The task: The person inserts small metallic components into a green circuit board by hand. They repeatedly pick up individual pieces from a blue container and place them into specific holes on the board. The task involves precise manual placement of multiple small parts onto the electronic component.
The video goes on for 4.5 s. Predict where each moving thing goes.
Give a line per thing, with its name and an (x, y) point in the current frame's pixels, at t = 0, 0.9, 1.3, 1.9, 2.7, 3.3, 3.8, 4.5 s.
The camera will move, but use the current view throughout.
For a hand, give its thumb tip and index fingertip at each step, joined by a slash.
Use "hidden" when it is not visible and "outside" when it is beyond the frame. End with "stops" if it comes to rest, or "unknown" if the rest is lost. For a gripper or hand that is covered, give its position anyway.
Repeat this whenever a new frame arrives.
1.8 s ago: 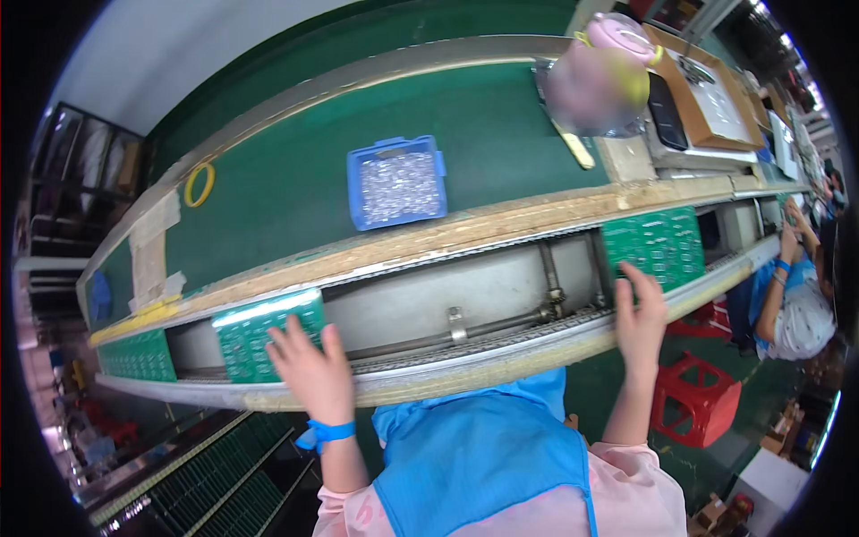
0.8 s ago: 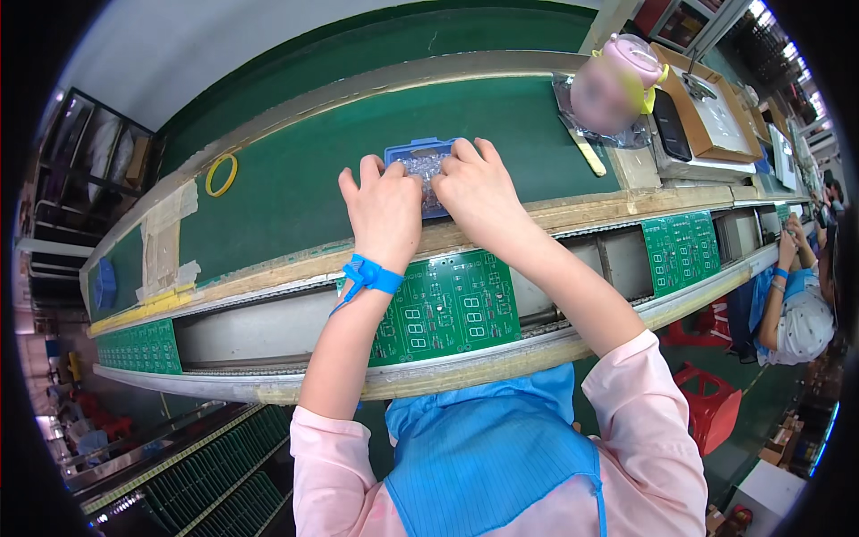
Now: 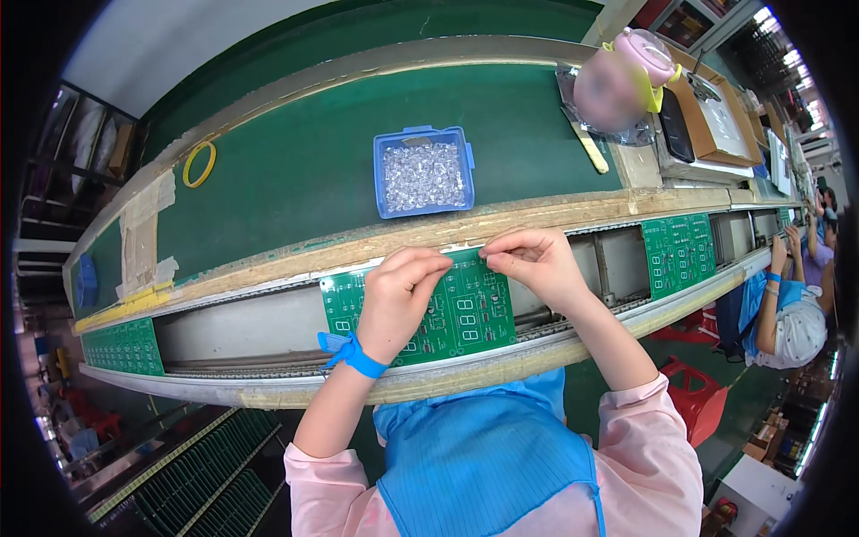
small clear LED: hidden hidden hidden hidden hidden (491, 229) (472, 241) (481, 254)
left hand: (440, 271)/(446, 262) (435, 273)/(447, 263) (436, 274)/(446, 262) (432, 266)/(430, 247) (426, 272)/(429, 269) (427, 279)/(431, 276) (443, 278)/(441, 267) (405, 195)/(409, 189)
right hand: (490, 260)/(480, 253) (486, 270)/(487, 260) (485, 267)/(487, 256) (491, 266)/(491, 257) (447, 186)/(445, 179) (494, 237)/(491, 230) (487, 240)/(474, 229) (490, 261)/(480, 251)

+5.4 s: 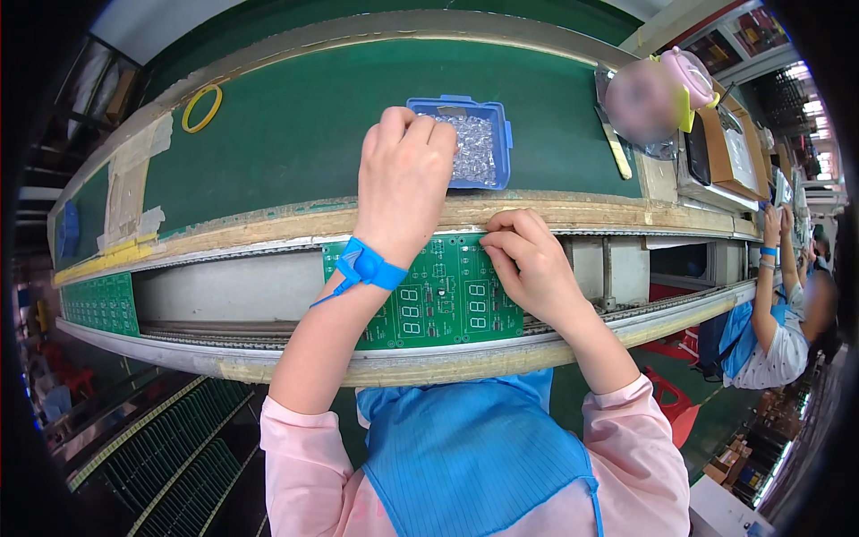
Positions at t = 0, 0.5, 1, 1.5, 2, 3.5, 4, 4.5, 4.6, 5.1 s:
small clear LED: hidden (459, 169) (445, 234) (455, 238) (459, 244) (438, 246) (434, 248) (448, 247) (453, 245) (461, 248)
left hand: (441, 156)/(443, 145) (443, 185)/(453, 167) (437, 241)/(440, 228) (446, 246)/(445, 217) (448, 253)/(456, 241) (426, 250)/(432, 240) (422, 253)/(429, 241) (438, 251)/(448, 240) (443, 253)/(454, 240) (451, 256)/(462, 231)
right hand: (491, 249)/(489, 242) (491, 252)/(488, 243) (489, 262)/(483, 245) (491, 218)/(495, 200) (463, 163)/(464, 156) (528, 246)/(525, 238) (532, 243)/(533, 233) (537, 242)/(533, 236) (536, 241)/(536, 235) (524, 250)/(514, 233)

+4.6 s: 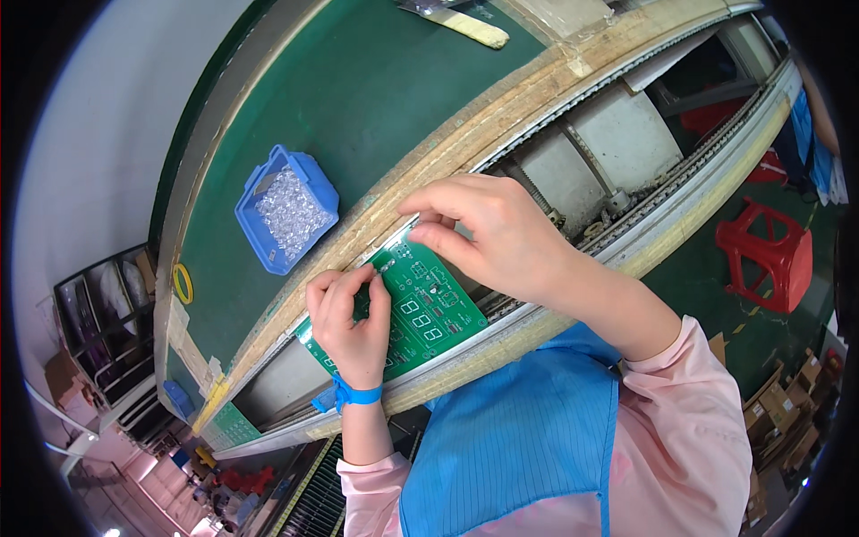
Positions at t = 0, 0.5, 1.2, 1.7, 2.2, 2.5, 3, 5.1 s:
small clear LED: (408, 226) (412, 243) (413, 295) (424, 266) (423, 262) (426, 260) (434, 258) hidden
small clear LED: hidden hidden hidden hidden hidden (332, 281) (378, 299) (388, 277)
left hand: (376, 279)/(368, 269) (383, 278)/(369, 256) (304, 211)/(301, 209) (295, 205)/(286, 200) (281, 226)/(276, 214) (326, 294)/(322, 286) (377, 310)/(374, 308) (383, 286)/(378, 280)
right hand: (416, 234)/(417, 222) (422, 243)/(401, 232) (425, 297)/(403, 287) (436, 266)/(422, 257) (438, 254)/(432, 248) (438, 255)/(441, 239) (441, 251)/(458, 234) (320, 207)/(320, 202)

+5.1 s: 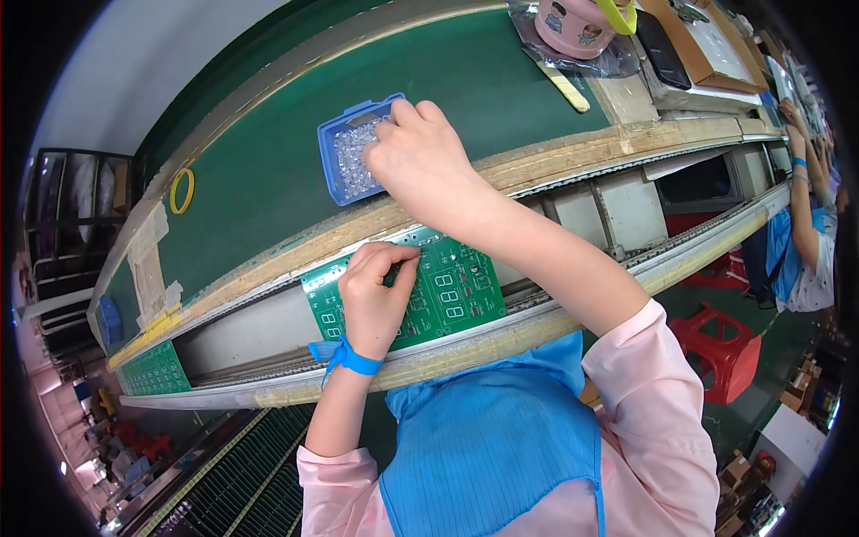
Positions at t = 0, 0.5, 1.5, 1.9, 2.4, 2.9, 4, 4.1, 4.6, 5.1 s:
small clear LED: hidden hidden (474, 249) (472, 280) (463, 276) (449, 251) hidden hidden hidden hidden
left hand: (410, 261)/(410, 253) (412, 261)/(412, 253) (423, 266)/(427, 258) (415, 262)/(415, 254) (365, 151)/(362, 139) (379, 177)/(379, 161) (406, 277)/(411, 268) (407, 278)/(411, 269) (412, 271)/(414, 265) (413, 275)/(410, 267)
right hand: (391, 166)/(392, 162) (391, 159)/(384, 152) (490, 248)/(475, 235) (483, 286)/(470, 272) (472, 279)/(469, 272) (464, 259)/(449, 244) (460, 262)/(438, 241) (460, 263)/(441, 238) (401, 165)/(389, 155) (388, 162)/(386, 159)

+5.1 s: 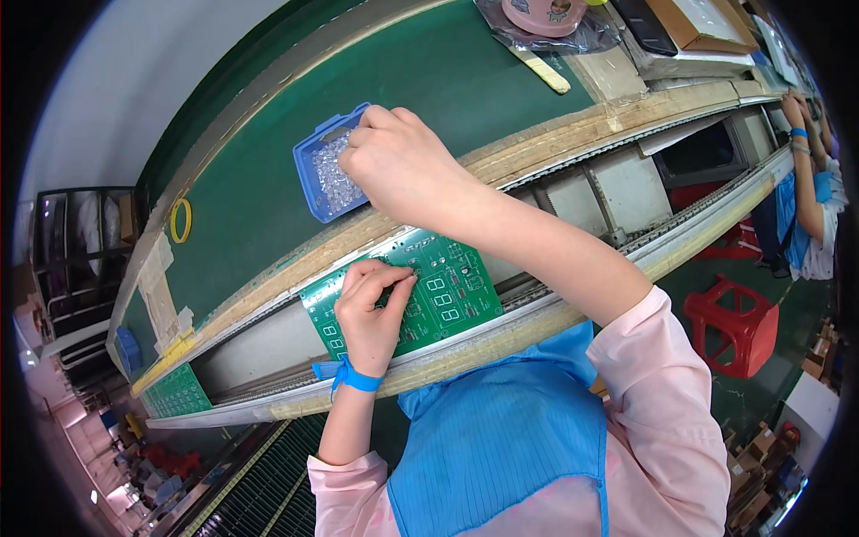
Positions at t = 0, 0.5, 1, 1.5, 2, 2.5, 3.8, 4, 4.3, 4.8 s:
left hand: (408, 281)/(404, 273) (408, 281)/(404, 274) (411, 279)/(412, 270) (410, 279)/(413, 266) (407, 276)/(411, 255) (406, 278)/(407, 265) (401, 279)/(401, 268) (405, 280)/(408, 268) (409, 275)/(411, 266) (377, 295)/(361, 293)
right hand: (369, 172)/(366, 169) (430, 202)/(428, 197) (450, 210)/(433, 197) (452, 211)/(434, 198) (451, 212)/(435, 198) (450, 211)/(435, 199) (449, 213)/(436, 204) (449, 211)/(436, 200) stops

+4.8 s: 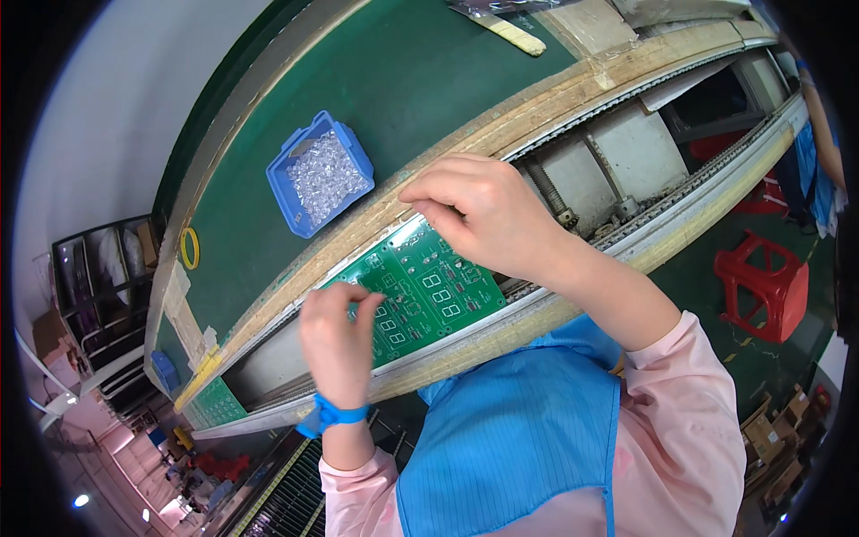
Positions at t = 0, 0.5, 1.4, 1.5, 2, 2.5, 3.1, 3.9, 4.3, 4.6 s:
green circuit board: (405, 290) (446, 272) (452, 270) stops
small clear LED: (401, 199) (449, 198) (444, 236) (444, 231) (433, 217) (437, 224) (435, 223) hidden hidden hidden
small clear LED: hidden hidden hidden hidden hidden hidden (381, 240) (371, 256) (375, 261) (384, 250)
left hand: (375, 299)/(358, 300) (410, 291)/(387, 306) (337, 191)/(340, 185) (337, 190)/(341, 185) (326, 182)/(324, 172) (341, 195)/(331, 187) (379, 265)/(379, 240) (368, 264)/(366, 252) (374, 271)/(367, 261) (379, 261)/(376, 253)
right hand: (424, 205)/(410, 196) (461, 202)/(444, 197) (455, 235)/(442, 232) (453, 228)/(440, 225) (445, 214)/(436, 208) (456, 219)/(441, 218) (453, 226)/(443, 220) (451, 240)/(447, 235) (458, 239)/(442, 234) (356, 172)/(351, 166)

